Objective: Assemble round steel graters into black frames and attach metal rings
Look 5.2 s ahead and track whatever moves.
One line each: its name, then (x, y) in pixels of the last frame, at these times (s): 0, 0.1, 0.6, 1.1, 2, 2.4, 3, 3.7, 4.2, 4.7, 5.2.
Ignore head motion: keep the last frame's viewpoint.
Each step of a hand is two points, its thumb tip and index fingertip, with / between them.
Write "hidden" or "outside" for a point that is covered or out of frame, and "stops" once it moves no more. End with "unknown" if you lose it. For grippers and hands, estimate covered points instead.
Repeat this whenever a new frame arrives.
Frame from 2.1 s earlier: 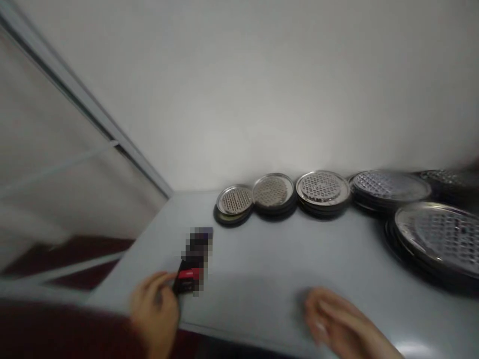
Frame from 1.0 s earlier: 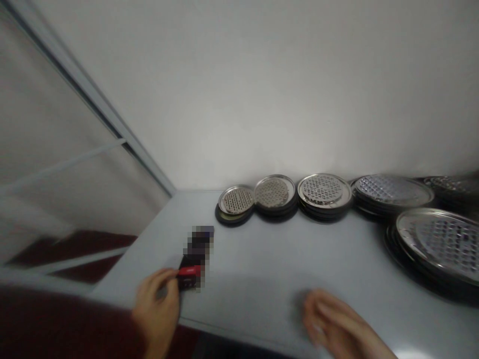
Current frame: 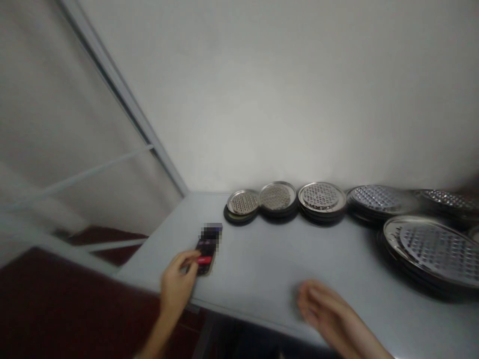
perforated steel grater lid: (243, 202) (243, 202) (242, 201) (231, 195) (279, 250) (274, 246) (266, 249) (262, 244) stops
small flat perforated metal disc: (243, 203) (243, 203) (243, 201) (232, 195) (280, 249) (275, 246) (266, 249) (263, 245) (263, 245) (264, 242) (237, 219)
pale green round metal tray: hidden hidden hidden hidden (299, 268) (295, 262) (319, 253) (316, 274) (300, 287) (295, 303) (293, 297)
black round plastic frame: (241, 216) (241, 216) (243, 215) (234, 208) (304, 268) (299, 274) (327, 266) (339, 258) (344, 264) stops
left hand: (194, 260)/(198, 256) (202, 254)/(209, 251) (237, 228)/(241, 218) (227, 219)/(231, 215) (299, 292)/(308, 280) (266, 270)/(265, 250) (264, 266)/(256, 257) (300, 300)/(299, 281) (265, 259)/(264, 241) (261, 252)/(260, 236) (242, 224)/(238, 215)
right hand: (310, 289)/(302, 292) (309, 290)/(302, 291) (312, 292)/(304, 292) (311, 292)/(304, 293) (305, 312)/(292, 290) (310, 292)/(309, 274) (342, 275)/(341, 255) (350, 271)/(345, 259) (326, 310)/(321, 283) (314, 345)/(324, 328) (312, 340)/(312, 318)

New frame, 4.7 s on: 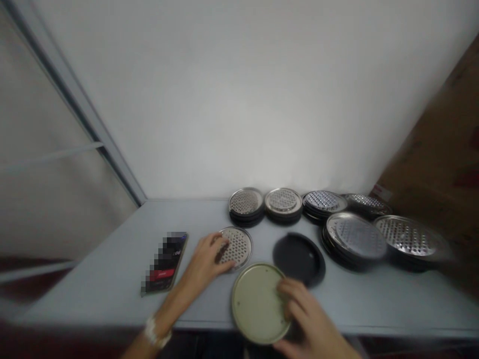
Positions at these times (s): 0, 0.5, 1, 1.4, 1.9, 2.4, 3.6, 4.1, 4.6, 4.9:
perforated steel grater lid: (231, 248) (231, 248) (227, 248) (224, 252) (208, 236) (224, 251) (307, 286) (323, 287) (316, 286) (315, 287)
small flat perforated metal disc: (233, 246) (206, 226) (205, 225) (205, 225) (205, 225) (205, 225) (206, 226) (226, 242) (257, 286) (251, 285)
pale green round metal tray: (261, 303) (259, 298) (257, 292) (258, 297) (257, 296) (252, 283) (248, 285) stops
left hand: (230, 259)/(229, 243) (211, 233)/(207, 224) (213, 268)/(215, 270) (208, 272)/(208, 272) (199, 257)/(197, 259) (204, 266)/(198, 260) (213, 238)/(210, 218) (227, 264)/(228, 226) (258, 324)/(258, 270) (245, 306)/(247, 278)
right hand: (277, 340)/(285, 321) (275, 336)/(275, 314) (278, 328)/(274, 310) (282, 330)/(279, 317) (280, 330)/(279, 316) (273, 312)/(273, 282) (326, 277)/(316, 277) (336, 276)/(325, 280) (334, 276)/(323, 276) (334, 275)/(322, 276)

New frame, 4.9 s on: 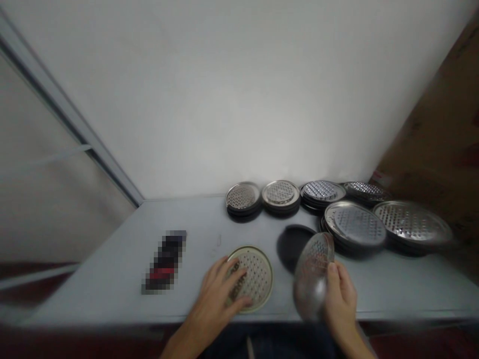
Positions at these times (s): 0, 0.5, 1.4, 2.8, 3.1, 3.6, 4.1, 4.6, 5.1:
perforated steel grater lid: (313, 276) (300, 267) (243, 245) (237, 261) (246, 274) (251, 277) (253, 280) (252, 280) (252, 270)
pale green round metal tray: (248, 278) (245, 278) (242, 283) (247, 280) (251, 296) (251, 295) hidden hidden hidden
black round plastic frame: (298, 248) (298, 248) (298, 248) (298, 248) (298, 248) (298, 248) (298, 248) (302, 251) (288, 242)
left hand: (245, 299)/(246, 272) (238, 293)/(230, 259) (224, 243)/(237, 228) (223, 279)/(233, 264) (238, 308)/(254, 294) (240, 305)/(242, 270) (244, 318)/(243, 279) (244, 316)/(242, 279) (247, 301)/(242, 270)
right hand: (331, 264)/(321, 265) (325, 264)/(317, 264) (263, 227)/(251, 221) (264, 321)/(250, 288) (280, 322)/(260, 294) (274, 309)/(271, 273) (274, 310)/(273, 279) (315, 270)/(315, 256) (298, 285)/(295, 282)

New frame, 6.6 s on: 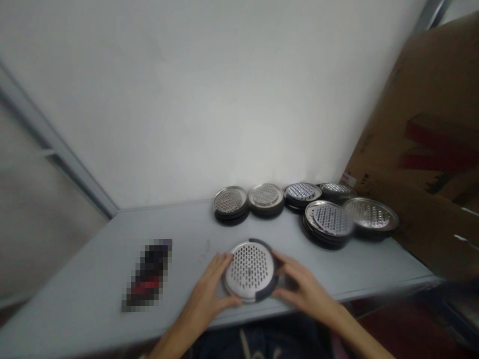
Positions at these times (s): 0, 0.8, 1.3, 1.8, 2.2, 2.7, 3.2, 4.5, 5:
perforated steel grater lid: (249, 270) (252, 257) hidden hidden hidden hidden hidden hidden hidden
black round plastic frame: (257, 269) (256, 257) (262, 256) (256, 257) stops
small metal ring clip: (207, 243) (207, 243) (209, 246) (211, 249) (221, 248) (242, 272) (242, 278) (251, 253) (254, 256)
left hand: (235, 300)/(234, 257) (237, 281)/(248, 258) (219, 247)/(223, 248) (209, 253)/(213, 249) (220, 254)/(225, 251) (240, 271)/(238, 266) (243, 277)/(241, 279) (204, 257)/(198, 260) (255, 255)/(254, 259)
right hand: (274, 293)/(273, 276) (268, 260)/(268, 235) (251, 231)/(258, 230) (249, 229)/(250, 234) (258, 261)/(256, 263) (248, 279)/(240, 279) (244, 284)/(239, 289) (255, 259)/(253, 267) (257, 260)/(255, 269)

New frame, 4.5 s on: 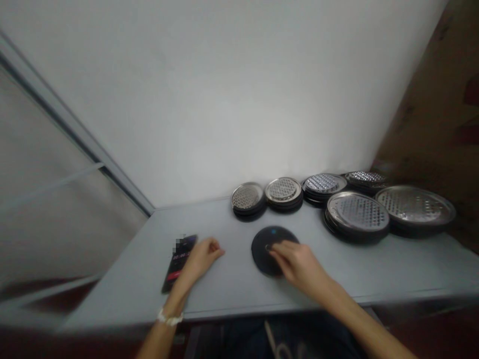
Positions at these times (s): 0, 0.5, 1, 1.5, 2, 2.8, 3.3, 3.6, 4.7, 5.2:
black round plastic frame: (275, 250) (275, 250) (275, 250) (275, 250) (275, 250) (275, 250) (275, 250) (274, 247) (256, 239) (195, 223)
small metal ring clip: (268, 247) (270, 249) (272, 247) (273, 247) (274, 249) (274, 256) (275, 265) (275, 268) (250, 254) hidden
left hand: (226, 250)/(221, 252) (272, 249)/(272, 253) (274, 250)/(276, 248) (274, 246)/(274, 241) (276, 249)/(268, 236) (274, 255)/(280, 258) (274, 267)/(280, 271) (271, 268)/(278, 275) (244, 256)/(249, 245) unknown
right hand: (273, 253)/(271, 261) (275, 254)/(274, 262) (277, 252)/(275, 258) (279, 250)/(277, 256) (281, 251)/(279, 257) (271, 268)/(269, 254) (286, 270)/(277, 272) (287, 273)/(277, 274) (272, 275)/(252, 262) (313, 282)/(303, 272)

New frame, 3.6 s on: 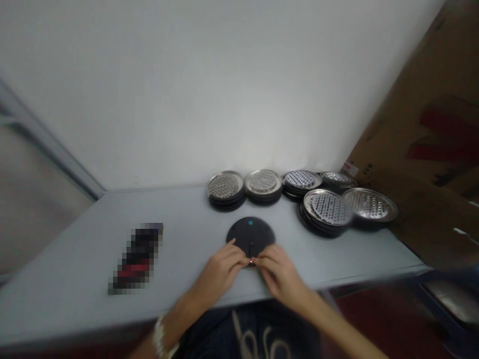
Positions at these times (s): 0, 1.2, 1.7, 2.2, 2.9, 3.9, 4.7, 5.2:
black round plastic frame: (251, 240) (234, 233) (159, 212) (112, 199) (107, 198) stops
small metal ring clip: (251, 262) (226, 248) hidden hidden hidden (75, 221) stops
shiny perforated steel grater lid with insert: (225, 184) (225, 184) (225, 184) (225, 184) (225, 183) (225, 260) (215, 244) (193, 241)
silver round metal tray: hidden hidden hidden hidden hidden hidden (245, 262) (257, 250)
black round plastic frame: hidden hidden hidden hidden (228, 198) (244, 275) (260, 262) (276, 254)
left hand: (245, 262)/(252, 269) (217, 250)/(224, 238) unknown
right hand: (261, 266)/(251, 267) (247, 269)/(228, 258) (283, 273)/(275, 264) (280, 272)/(272, 265) (282, 269)/(272, 264) (252, 304)/(243, 278) (268, 292)/(263, 268) (276, 274)/(276, 252)

